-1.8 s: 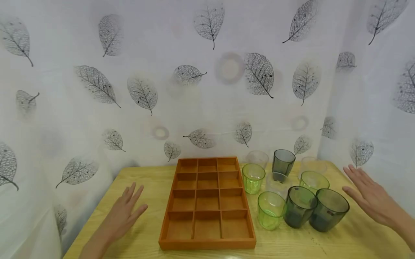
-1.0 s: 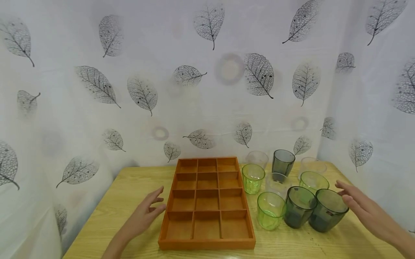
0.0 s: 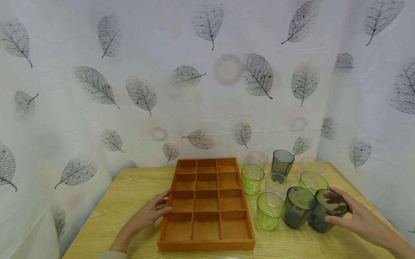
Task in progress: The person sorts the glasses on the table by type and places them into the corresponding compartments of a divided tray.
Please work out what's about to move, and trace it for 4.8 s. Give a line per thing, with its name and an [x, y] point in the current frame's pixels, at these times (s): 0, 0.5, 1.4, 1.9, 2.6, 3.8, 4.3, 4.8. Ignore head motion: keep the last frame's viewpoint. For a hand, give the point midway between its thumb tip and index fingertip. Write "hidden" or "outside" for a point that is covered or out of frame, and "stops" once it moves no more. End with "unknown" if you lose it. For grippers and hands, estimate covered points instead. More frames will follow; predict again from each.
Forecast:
dark gray glass: [327, 211] [328, 213] [353, 205] [352, 190] [308, 179] [228, 185] [210, 182] [196, 176]
right hand: [327, 201] [327, 203] [352, 190] [353, 173] [307, 164] [224, 172] [205, 170] [192, 165]

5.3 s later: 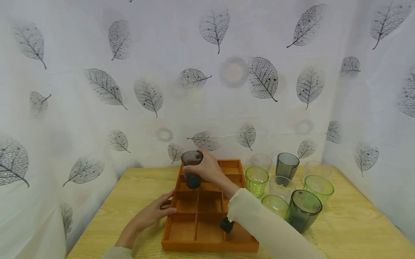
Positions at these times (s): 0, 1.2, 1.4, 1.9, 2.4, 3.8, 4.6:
right hand: [190, 158] [185, 171] [189, 167] [200, 167] [221, 174] [314, 185] [315, 198]

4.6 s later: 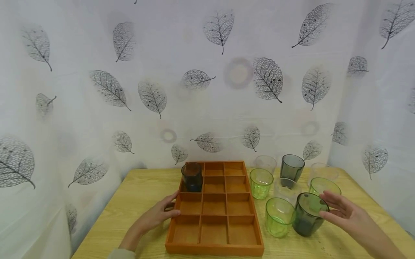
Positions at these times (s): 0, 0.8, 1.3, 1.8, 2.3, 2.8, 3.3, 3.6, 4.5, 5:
dark gray glass: [310, 214] [310, 214] [309, 214] [317, 214] [325, 201] [316, 185] [290, 174] [270, 172] [225, 171] [215, 171]
right hand: [323, 202] [315, 205] [313, 205] [321, 204] [327, 192] [318, 174] [290, 161] [270, 160] [222, 161] [212, 163]

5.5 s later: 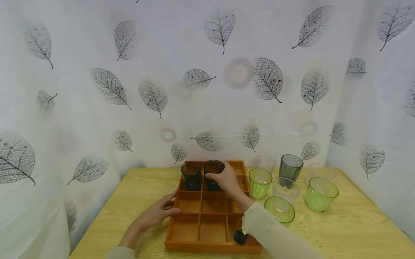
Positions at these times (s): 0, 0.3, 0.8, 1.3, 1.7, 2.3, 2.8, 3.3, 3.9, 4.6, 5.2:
right hand: [211, 169] [211, 170] [219, 165] [234, 165] [256, 164] [285, 164] [302, 164] [305, 162] [297, 163] [291, 164] [296, 161]

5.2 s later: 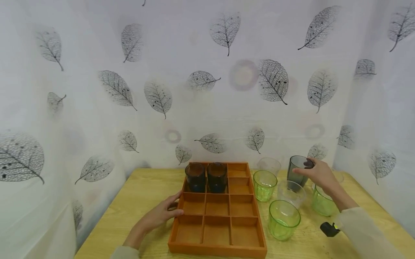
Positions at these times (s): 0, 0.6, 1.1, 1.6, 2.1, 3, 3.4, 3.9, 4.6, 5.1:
dark gray glass: [299, 172] [307, 163] [304, 167] [289, 170] [266, 172] [245, 171] [243, 175] [241, 176] stops
right hand: [302, 164] [309, 153] [308, 154] [291, 158] [266, 159] [245, 161] [242, 165] [240, 168] [245, 161] [259, 167]

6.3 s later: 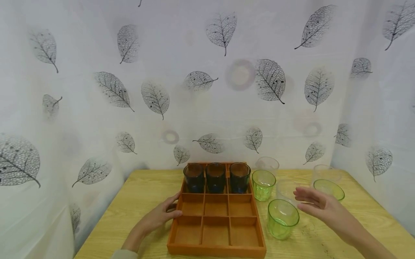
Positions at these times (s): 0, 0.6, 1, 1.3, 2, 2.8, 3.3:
light green glass: [283, 219] [283, 219] [283, 219] [282, 219] [283, 219] [263, 207] [233, 203]
right hand: [298, 196] [299, 211] [292, 216] [287, 216] [288, 214] [265, 198] [234, 195]

